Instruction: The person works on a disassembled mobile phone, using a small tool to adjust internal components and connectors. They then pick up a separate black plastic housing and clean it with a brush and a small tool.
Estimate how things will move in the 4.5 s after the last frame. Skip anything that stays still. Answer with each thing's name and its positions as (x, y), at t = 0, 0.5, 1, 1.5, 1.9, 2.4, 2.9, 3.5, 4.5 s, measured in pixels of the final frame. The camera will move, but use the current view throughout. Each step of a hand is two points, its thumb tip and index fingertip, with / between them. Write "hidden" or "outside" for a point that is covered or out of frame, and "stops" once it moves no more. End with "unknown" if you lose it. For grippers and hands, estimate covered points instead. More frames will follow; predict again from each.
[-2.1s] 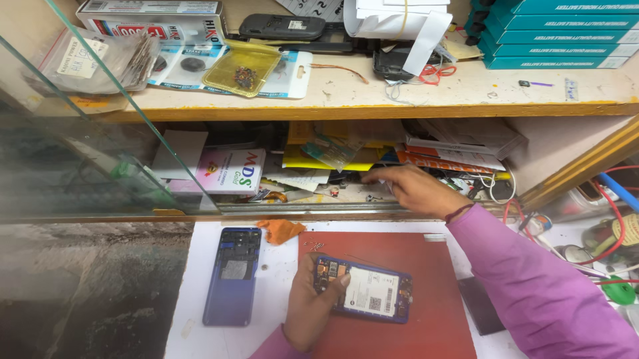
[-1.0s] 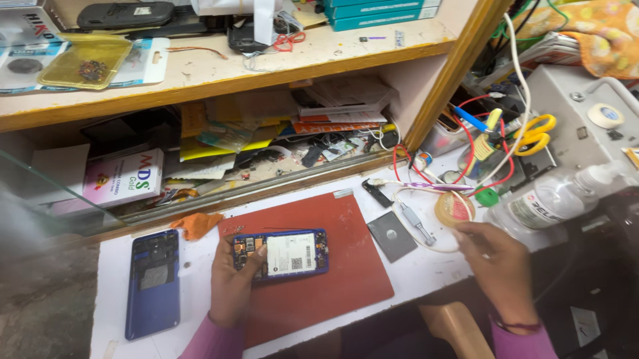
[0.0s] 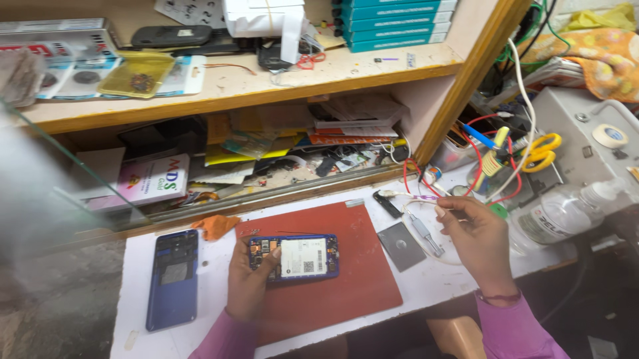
opened blue phone with exposed battery: (293, 257) (291, 257) (291, 258) (292, 258) (291, 258) (293, 258) (294, 258) (294, 257) (365, 208)
left hand: (276, 250)/(266, 237) (273, 251)/(264, 236) (273, 251)/(264, 237) (275, 252)/(265, 237) (273, 251)/(263, 237) (275, 250)/(266, 237) (273, 250)/(265, 235) (273, 250)/(266, 237) (345, 196)/(336, 191)
right hand: (439, 212)/(438, 204) (401, 277)/(399, 265) (414, 295)/(414, 280) (419, 301)/(420, 284) (421, 307)/(424, 286) (403, 316)/(405, 292) (312, 293)/(311, 278) (435, 215)/(433, 211) (417, 169)/(418, 159)

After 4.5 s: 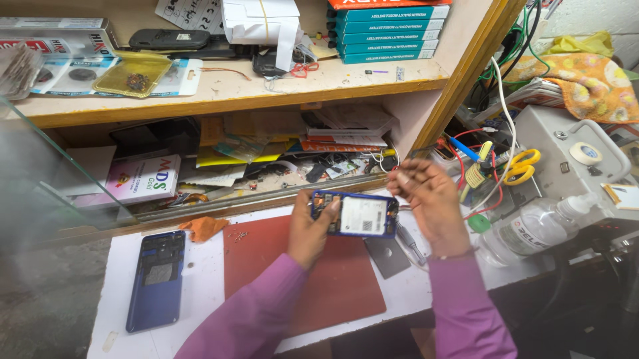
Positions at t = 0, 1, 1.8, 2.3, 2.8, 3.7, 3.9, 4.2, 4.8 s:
black test lead with probe tip: (401, 172) (376, 184) (377, 187) (377, 187) (377, 187) (376, 187) (376, 187) (385, 187) (375, 184)
left hand: (335, 202)/(326, 197) (344, 205)/(342, 196) (342, 203)/(342, 192) (343, 203)/(342, 197) (343, 203)/(341, 198) (342, 204)/(341, 196) (342, 204)/(340, 197) (338, 202)/(338, 194) (337, 202)/(335, 199)
right hand: (406, 178)/(407, 169) (355, 195)/(357, 190) (359, 195)/(365, 195) (359, 195)/(364, 195) (359, 197)/(364, 196) (359, 197)/(364, 197) (359, 197)/(364, 197) (366, 196)/(371, 195) (366, 197)/(367, 195)

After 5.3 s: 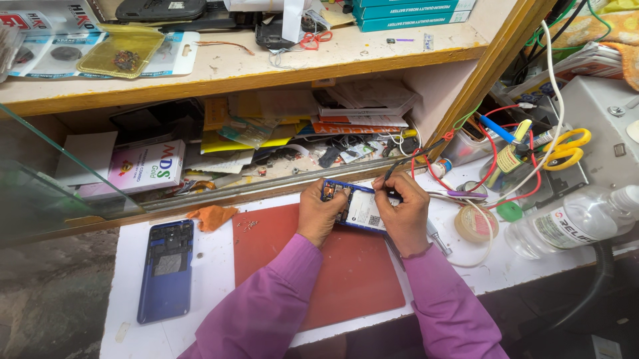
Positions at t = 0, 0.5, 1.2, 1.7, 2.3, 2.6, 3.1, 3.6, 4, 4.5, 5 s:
opened blue phone with exposed battery: (363, 206) (363, 207) (363, 207) (364, 204) (361, 207) (360, 208) (360, 207) (359, 208) (358, 208) (363, 225) (364, 223)
left hand: (347, 191)/(345, 190) (348, 190)/(345, 192) (348, 190)/(346, 190) (348, 189)/(347, 188) (354, 192)/(349, 191) (354, 193)/(350, 192) (353, 193)/(349, 193) (353, 193)/(349, 193) (351, 194)/(345, 185) (350, 207)/(349, 197) (351, 201)/(346, 199)
right hand: (378, 187)/(380, 188) (379, 187)/(380, 187) (379, 188)/(381, 187) (378, 187)/(381, 185) (368, 191)/(370, 187) stops

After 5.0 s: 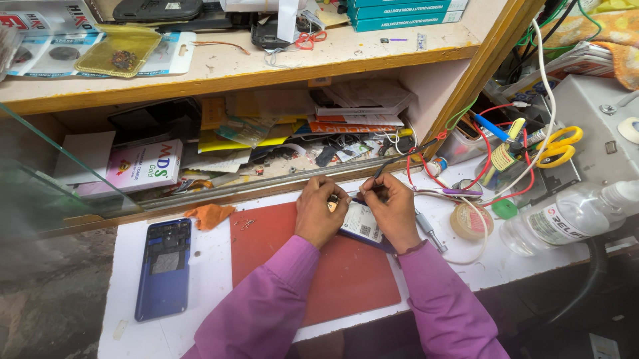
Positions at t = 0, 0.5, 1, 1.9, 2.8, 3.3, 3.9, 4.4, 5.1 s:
black test lead with probe tip: (379, 173) (394, 173) (404, 171) (425, 169) (417, 182) (414, 183) (411, 184) stops
left hand: (348, 200)/(342, 198) (365, 185)/(362, 186) (381, 188)/(384, 180) (376, 191)/(375, 188) (377, 194)/(371, 194) stops
right hand: (366, 191)/(366, 189) (376, 187)/(378, 185) (382, 187)/(389, 183) (392, 179)/(402, 170) (385, 192)/(397, 185) (385, 193)/(397, 188) (384, 193)/(397, 191) stops

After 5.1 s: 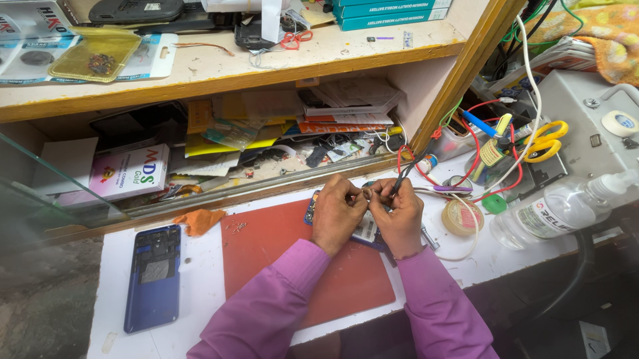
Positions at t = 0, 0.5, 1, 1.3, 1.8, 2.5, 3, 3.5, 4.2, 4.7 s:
opened blue phone with exposed battery: (360, 226) (360, 226) (360, 226) (360, 226) (346, 229) (339, 224) (348, 228) (339, 237) (334, 241) (335, 243)
purple and white toothbrush: (442, 189) (442, 189) (442, 189) (442, 189) (442, 189) (442, 189) (434, 191) (361, 218) (355, 222) (397, 213)
left hand: (365, 195)/(358, 198) (363, 195)/(358, 198) (359, 192)/(355, 191) (358, 193)/(357, 191) (328, 208)/(322, 186) (315, 200)/(319, 192) (327, 232)/(316, 192) (323, 248)/(310, 207) (325, 248)/(309, 210) (327, 252)/(305, 211)
right hand: (371, 193)/(386, 193) (371, 192)/(386, 194) (452, 182)/(485, 173) (370, 205)/(371, 189) (364, 200)/(362, 192) (352, 208)/(354, 203) (440, 193)/(432, 185) (388, 230)/(376, 215) (387, 232)/(373, 220) (415, 202)/(417, 183)

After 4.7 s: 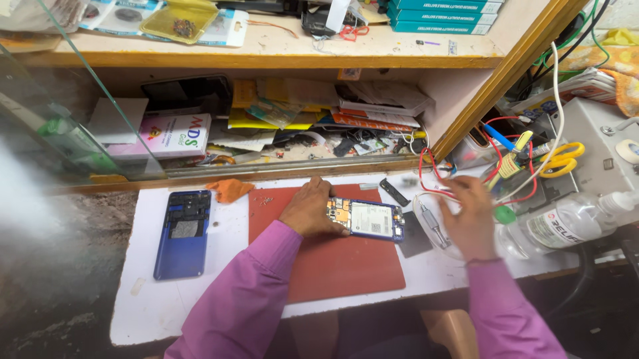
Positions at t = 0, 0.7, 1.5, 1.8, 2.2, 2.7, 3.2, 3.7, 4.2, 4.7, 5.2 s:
opened blue phone with exposed battery: (364, 218) (335, 235) (329, 239) (328, 236) (326, 240) (321, 241) stops
purple and white toothbrush: (421, 203) (475, 198) stops
left hand: (347, 235)/(330, 195) (321, 256)/(302, 216) (316, 261)/(308, 209) (311, 244)/(309, 204) (308, 234)/(308, 208) (302, 230)/(308, 206) (298, 230)/(307, 209) (298, 230)/(308, 209) (312, 218)/(307, 215) (313, 215)/(309, 213) (309, 212)/(306, 207)
right hand: (437, 196)/(442, 179) (337, 225)/(338, 218) (333, 221)/(335, 218) (335, 220)/(334, 215) (330, 224)/(329, 220) (325, 228)/(324, 219) (323, 226)/(319, 221) (323, 223)/(322, 218) (324, 227)/(321, 222) (320, 228)/(319, 221) (323, 225)/(324, 219)

